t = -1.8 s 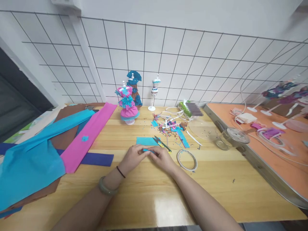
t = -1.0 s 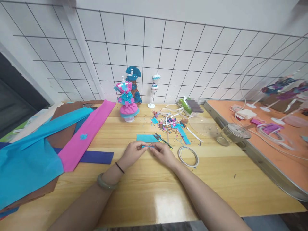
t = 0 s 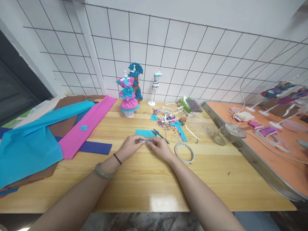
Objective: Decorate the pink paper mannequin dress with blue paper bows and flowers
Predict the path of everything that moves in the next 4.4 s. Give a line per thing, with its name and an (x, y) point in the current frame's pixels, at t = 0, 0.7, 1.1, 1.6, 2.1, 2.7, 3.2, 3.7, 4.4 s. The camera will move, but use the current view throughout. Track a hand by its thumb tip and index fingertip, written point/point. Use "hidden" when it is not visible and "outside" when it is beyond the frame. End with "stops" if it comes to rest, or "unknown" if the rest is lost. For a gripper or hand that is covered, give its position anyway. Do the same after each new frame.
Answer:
left hand: (145, 141)/(147, 141) (145, 142)/(147, 140) (145, 143)/(147, 142) (145, 143)/(147, 139) (144, 143)/(146, 143) (145, 140)/(145, 136) (145, 138)/(145, 135) (146, 138)/(148, 140) (145, 135)/(148, 140)
right hand: (148, 143)/(145, 143) (148, 143)/(146, 142) (148, 143)/(147, 143) (148, 143)/(147, 143) (148, 143)/(147, 143) (151, 141)/(149, 140) (151, 140)/(148, 138) (152, 140)/(149, 137) (149, 143)/(146, 141)

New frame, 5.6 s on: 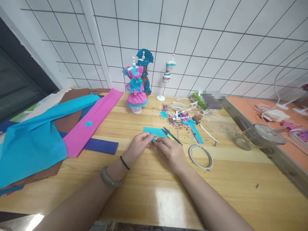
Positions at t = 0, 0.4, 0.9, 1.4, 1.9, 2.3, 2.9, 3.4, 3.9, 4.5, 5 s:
black and yellow thread snips: (171, 135) (171, 135) (171, 135) (171, 135) (171, 135) (171, 135) (171, 135) (171, 135) (168, 135) (172, 131) (171, 128)
left hand: (156, 136)/(156, 140) (155, 139)/(153, 146) (157, 146)/(161, 149) (157, 145)/(161, 149) (156, 144)/(162, 144) (158, 147)/(162, 146) (159, 149)/(163, 141) (160, 147)/(162, 142) (155, 140)/(153, 137) stops
right hand: (157, 146)/(153, 145) (161, 141)/(159, 139) (159, 144)/(159, 143) (159, 143)/(159, 143) (158, 143)/(158, 138) (158, 142)/(158, 140) (157, 145)/(155, 142) (159, 143)/(157, 140) (174, 136)/(173, 136) (179, 134)/(177, 137) (172, 132)/(172, 134)

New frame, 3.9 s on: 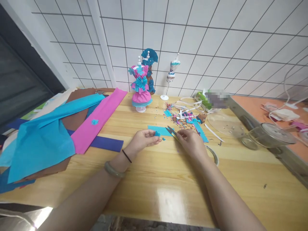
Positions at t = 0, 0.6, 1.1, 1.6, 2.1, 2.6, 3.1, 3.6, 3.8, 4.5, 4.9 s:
small folded blue paper piece: (157, 134) (157, 135) (157, 137) (161, 139) (173, 153) (174, 151) (174, 153) (172, 153) (172, 153) (166, 148) (163, 144)
black and yellow thread snips: (173, 133) (177, 130) (177, 126) (186, 125) (169, 127) (167, 129) (167, 129) (169, 130) (168, 131) (188, 133) (190, 135)
roll of white double-sided tape: (210, 157) (210, 157) (210, 157) (193, 158) (186, 160) (187, 161) (188, 161) (189, 162) (189, 162) (186, 160) (191, 155)
left hand: (161, 138)/(158, 135) (160, 137)/(157, 136) (160, 137)/(158, 135) (163, 140)/(160, 139) (177, 156)/(175, 155) (176, 152)/(177, 155) (176, 153)/(178, 156) (175, 152)/(176, 157) (173, 152)/(174, 156) (168, 148)/(168, 149) (166, 145)/(165, 146)
right hand: (178, 134)/(178, 135) (184, 132)/(181, 135) (177, 130)/(177, 133) (185, 124)/(180, 129) (170, 133)/(168, 132) (167, 136)/(165, 134) (167, 136)/(167, 134) (169, 136)/(169, 138) (169, 138)/(168, 135) (182, 144)/(187, 140) (195, 147)/(192, 144)

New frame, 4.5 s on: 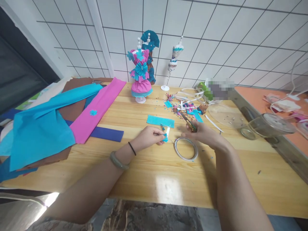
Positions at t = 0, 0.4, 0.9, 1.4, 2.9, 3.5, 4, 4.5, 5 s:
small folded blue paper piece: (166, 138) (163, 134) (163, 131) (162, 129) (166, 129) (165, 126) (159, 121) (161, 121) (161, 123)
black and yellow thread snips: (189, 123) (190, 126) (192, 118) (174, 126) (175, 125) (176, 119) (168, 126) stops
roll of white double-sided tape: (186, 149) (190, 144) (207, 147) (210, 140) stops
left hand: (168, 138)/(167, 139) (166, 135)/(165, 136) (165, 133)/(164, 131) (167, 136)/(167, 134) (167, 134)/(167, 134) (166, 130)/(165, 130) (160, 122)/(160, 124) (162, 125)/(163, 125) (163, 127)/(164, 126)
right hand: (182, 134)/(186, 131) (194, 137)/(191, 134) (190, 124)/(189, 123) (166, 135)/(168, 131) (166, 134)/(169, 133) (174, 123)/(169, 127) (171, 127)/(168, 134) (172, 128)/(168, 134) (174, 130)/(170, 137)

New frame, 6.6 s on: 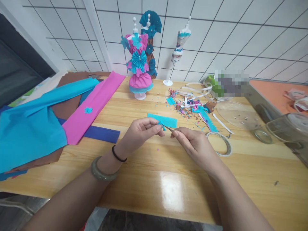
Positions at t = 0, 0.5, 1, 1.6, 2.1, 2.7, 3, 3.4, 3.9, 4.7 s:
small folded blue paper piece: (160, 124) (160, 124) (159, 124) (160, 125) (161, 126) (162, 128) (162, 127) (163, 128) (166, 132) (168, 132)
black and yellow thread snips: (169, 129) (168, 128) (169, 129) (169, 129) (169, 130) (169, 131) (169, 131) (174, 125) (178, 130) (180, 127)
left hand: (162, 127)/(163, 131) (162, 128)/(162, 130) (162, 128)/(162, 129) (162, 128)/(162, 132) (163, 129)/(164, 132) (164, 132)/(164, 135) (164, 132)/(163, 135) (165, 132)/(165, 131) (167, 135)/(168, 120) (167, 140)/(168, 120)
right hand: (175, 133)/(173, 141) (174, 133)/(172, 141) (173, 133)/(174, 141) (173, 132)/(173, 140) (172, 133)/(170, 140) (172, 134)/(171, 141) (172, 134)/(172, 142) (179, 127)/(171, 134) (166, 138)/(166, 136) (168, 136)/(170, 137)

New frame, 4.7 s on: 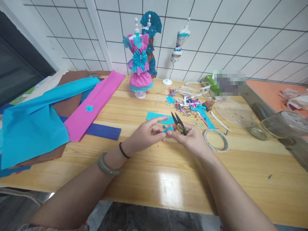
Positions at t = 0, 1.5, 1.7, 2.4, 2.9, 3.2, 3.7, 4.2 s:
small folded blue paper piece: (168, 129) (162, 127) (161, 127) (161, 131) (163, 130) (166, 126) (167, 130) (160, 137)
black and yellow thread snips: (179, 124) (179, 125) (178, 124) (177, 125) (184, 122) (185, 119) (179, 119) (175, 126)
left hand: (167, 136)/(168, 118) (161, 128)/(166, 126) (162, 128)/(166, 126) (165, 133)/(168, 115) (165, 132)/(167, 114) (162, 129)/(166, 113) (161, 129)/(170, 117) (166, 127)/(169, 128)
right hand: (168, 132)/(170, 133) (167, 130)/(167, 127) (166, 131)/(168, 126) (166, 132)/(165, 127) (170, 129)/(172, 129) (174, 125)/(171, 121) (170, 127)/(170, 124) (167, 134)/(168, 134)

